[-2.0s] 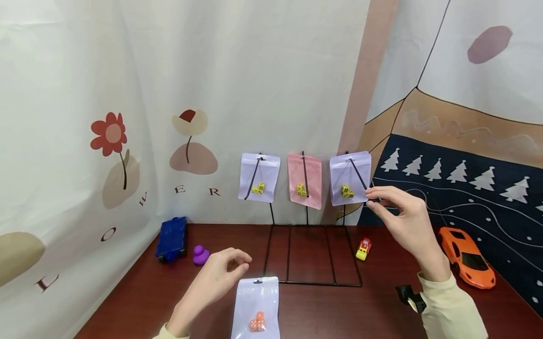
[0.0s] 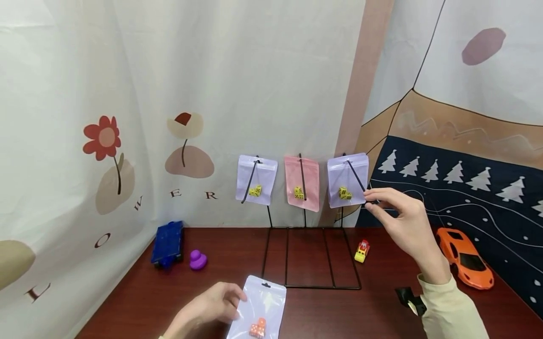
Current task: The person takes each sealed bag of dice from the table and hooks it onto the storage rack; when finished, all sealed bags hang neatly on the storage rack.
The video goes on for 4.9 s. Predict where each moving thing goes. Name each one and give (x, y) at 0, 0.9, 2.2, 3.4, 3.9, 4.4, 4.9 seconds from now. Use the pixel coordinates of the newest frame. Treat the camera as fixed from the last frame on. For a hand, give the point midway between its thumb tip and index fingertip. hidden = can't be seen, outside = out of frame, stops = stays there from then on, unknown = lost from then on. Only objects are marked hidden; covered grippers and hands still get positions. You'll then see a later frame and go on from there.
lavender sealed bag of orange dice: (258, 314) (259, 281) (246, 233) (248, 219) (251, 210) (252, 205) (254, 199)
left hand: (231, 314) (237, 281) (220, 239) (223, 224) (227, 215) (230, 209) (232, 203)

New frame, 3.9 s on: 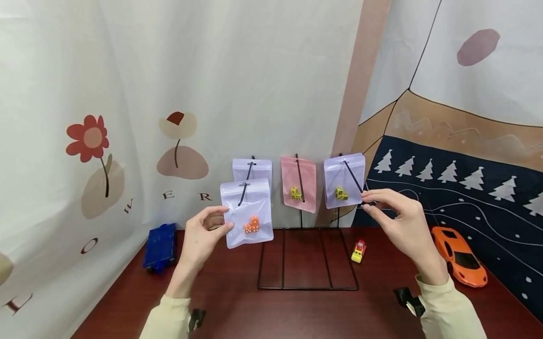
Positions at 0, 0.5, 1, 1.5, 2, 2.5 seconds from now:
lavender sealed bag of orange dice: (248, 213) (249, 207) (251, 201) (252, 194) (252, 190) hidden
left hand: (223, 218) (226, 212) (228, 205) (230, 198) (229, 194) unknown

